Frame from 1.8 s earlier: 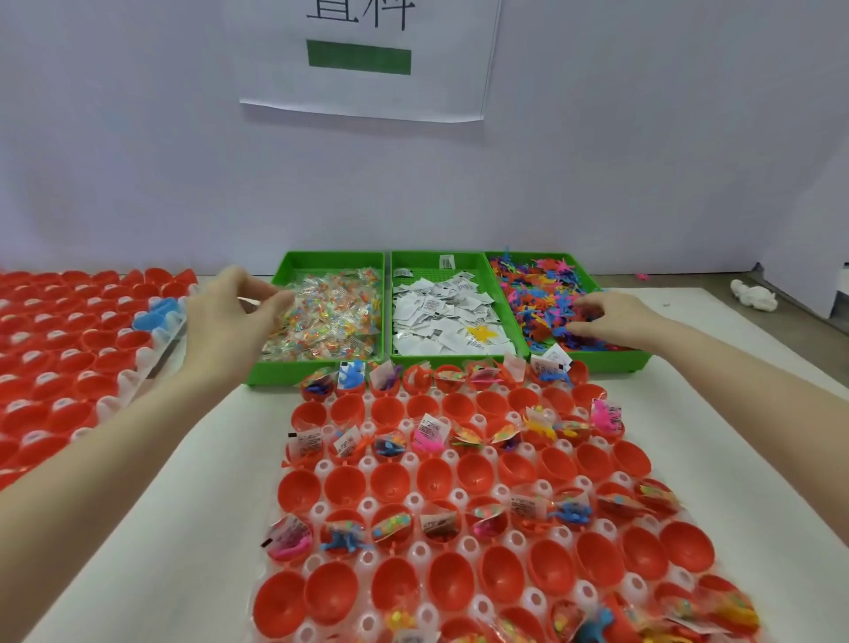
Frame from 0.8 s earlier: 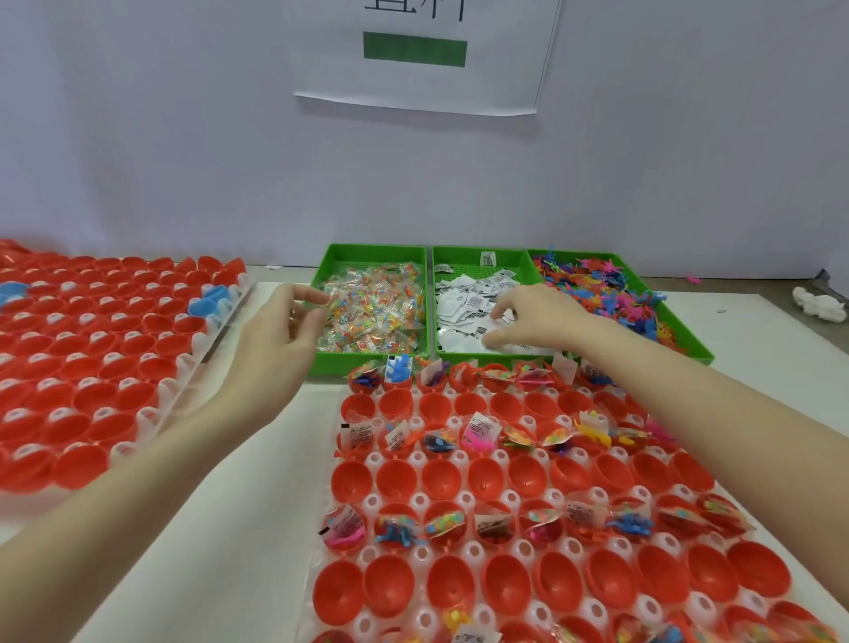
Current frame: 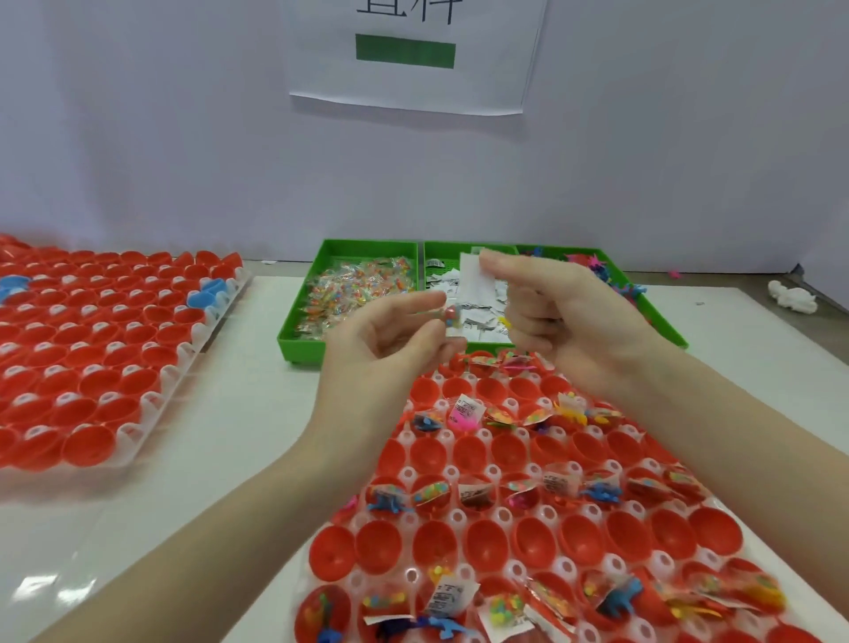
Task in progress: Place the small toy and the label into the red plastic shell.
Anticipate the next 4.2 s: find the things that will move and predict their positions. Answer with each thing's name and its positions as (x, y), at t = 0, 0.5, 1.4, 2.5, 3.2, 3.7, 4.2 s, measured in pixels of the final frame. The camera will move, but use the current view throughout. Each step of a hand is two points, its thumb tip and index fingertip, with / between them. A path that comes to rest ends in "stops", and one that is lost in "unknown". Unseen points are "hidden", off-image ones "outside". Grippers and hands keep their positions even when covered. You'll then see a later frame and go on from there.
small dark blue toy: hidden (638, 393) (749, 509) outside hidden hidden hidden
white paper label: (476, 280) (557, 384) (829, 609) outside hidden hidden hidden
clear packet of colorful candy: (451, 317) (523, 343) (679, 512) hidden hidden hidden hidden
left hand: (445, 320)/(455, 292) (549, 365)/(530, 341) (774, 577)/(834, 533) outside unknown
right hand: (474, 262)/(531, 299) (599, 312)/(525, 330) outside/(745, 365) outside unknown

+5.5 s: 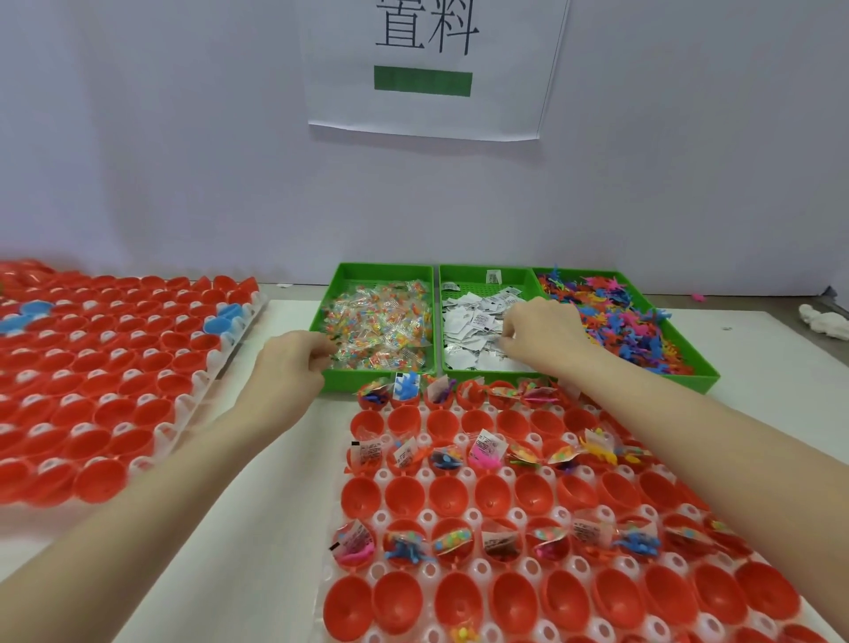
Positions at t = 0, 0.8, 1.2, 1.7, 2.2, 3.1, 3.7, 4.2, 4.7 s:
small red toy: hidden (631, 349) (778, 481) outside outside outside hidden hidden hidden
white paper label: hidden (531, 385) (656, 505) outside outside outside hidden hidden hidden
left hand: (319, 352)/(332, 339) (520, 368)/(536, 349) (614, 468)/(596, 424) (812, 619)/outside outside (802, 637)/outside (357, 347)/(350, 338) (362, 347)/(355, 347) (364, 335)/(357, 362)
right hand: (498, 326)/(508, 331) (520, 371)/(545, 389) (630, 478)/(626, 469) outside/(788, 491) outside outside unknown

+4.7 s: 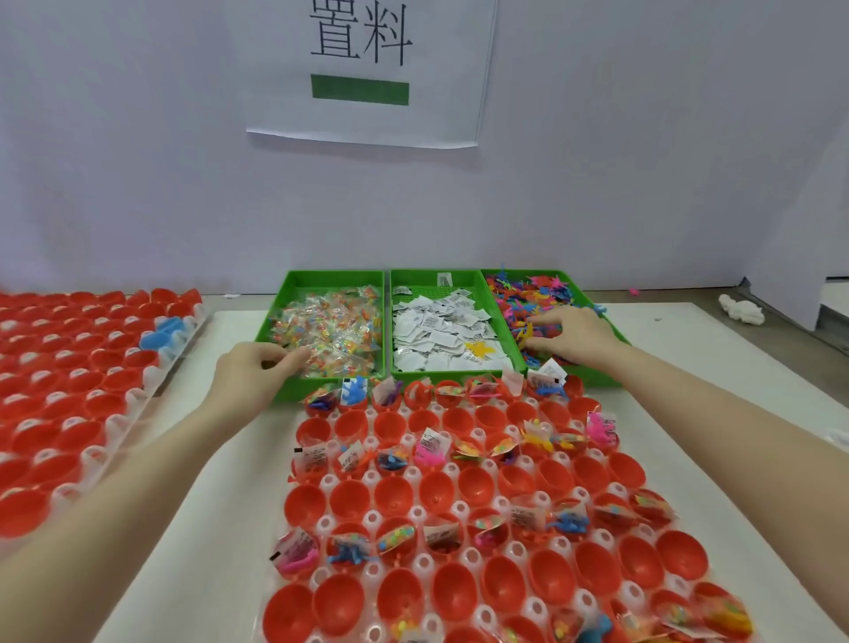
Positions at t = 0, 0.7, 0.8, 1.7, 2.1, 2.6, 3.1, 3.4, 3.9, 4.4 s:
small yellow toy: hidden hidden hidden hidden hidden hidden (647, 418) (666, 478) (770, 596) outside
white paper label: hidden hidden hidden hidden (460, 303) (420, 356) (520, 459) (611, 531) (750, 624) outside
left hand: (310, 343)/(305, 370) (290, 334)/(282, 368) (290, 333)/(282, 366) (306, 337)/(295, 358) (283, 336)/(288, 344) (402, 316)/(446, 354) (530, 430)/(549, 434) (633, 510)/(616, 507) (753, 594)/(781, 606) outside
right hand: (521, 339)/(526, 319) (551, 305)/(557, 337) (547, 314)/(550, 336) (440, 339)/(452, 336) (456, 296)/(461, 298) (413, 349)/(421, 361) (598, 375)/(522, 370) (707, 536)/(631, 415) outside outside

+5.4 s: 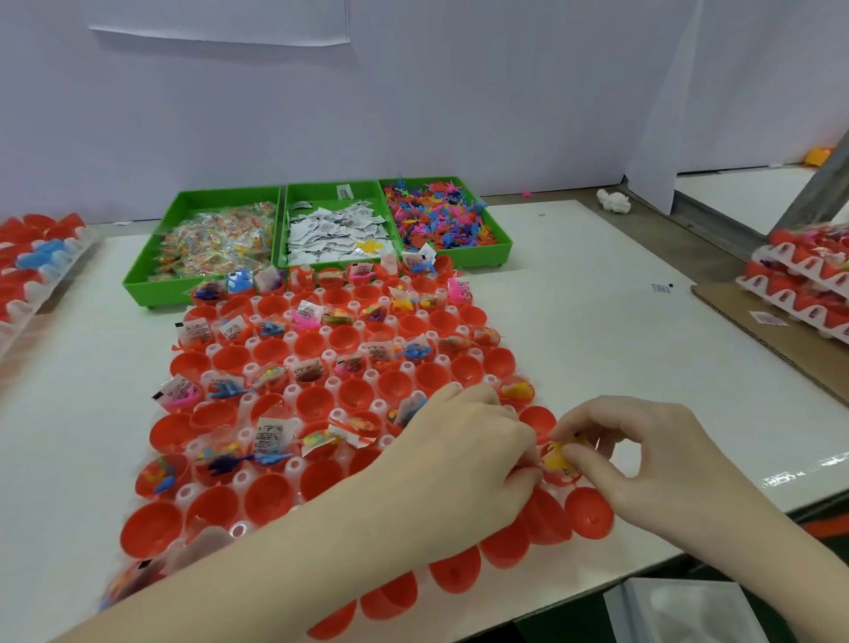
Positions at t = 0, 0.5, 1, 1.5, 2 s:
left hand: (549, 449)/(540, 450) (556, 440)/(558, 432) (546, 428)/(526, 403) (53, 413)/(61, 441) (151, 394)/(173, 427)
right hand: (555, 452)/(549, 457) (540, 462)/(540, 454) (558, 451)/(536, 433) (522, 333)/(508, 346) (499, 332)/(497, 365)

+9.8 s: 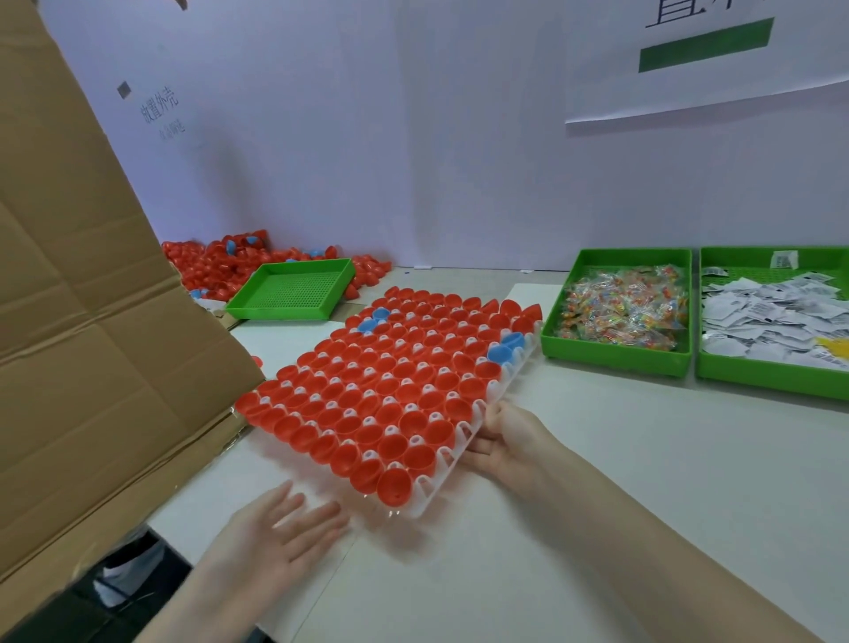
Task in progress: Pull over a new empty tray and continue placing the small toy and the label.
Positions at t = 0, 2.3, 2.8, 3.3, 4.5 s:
tray of empty red and blue shells: (405, 375) hidden hidden hidden (806, 557)

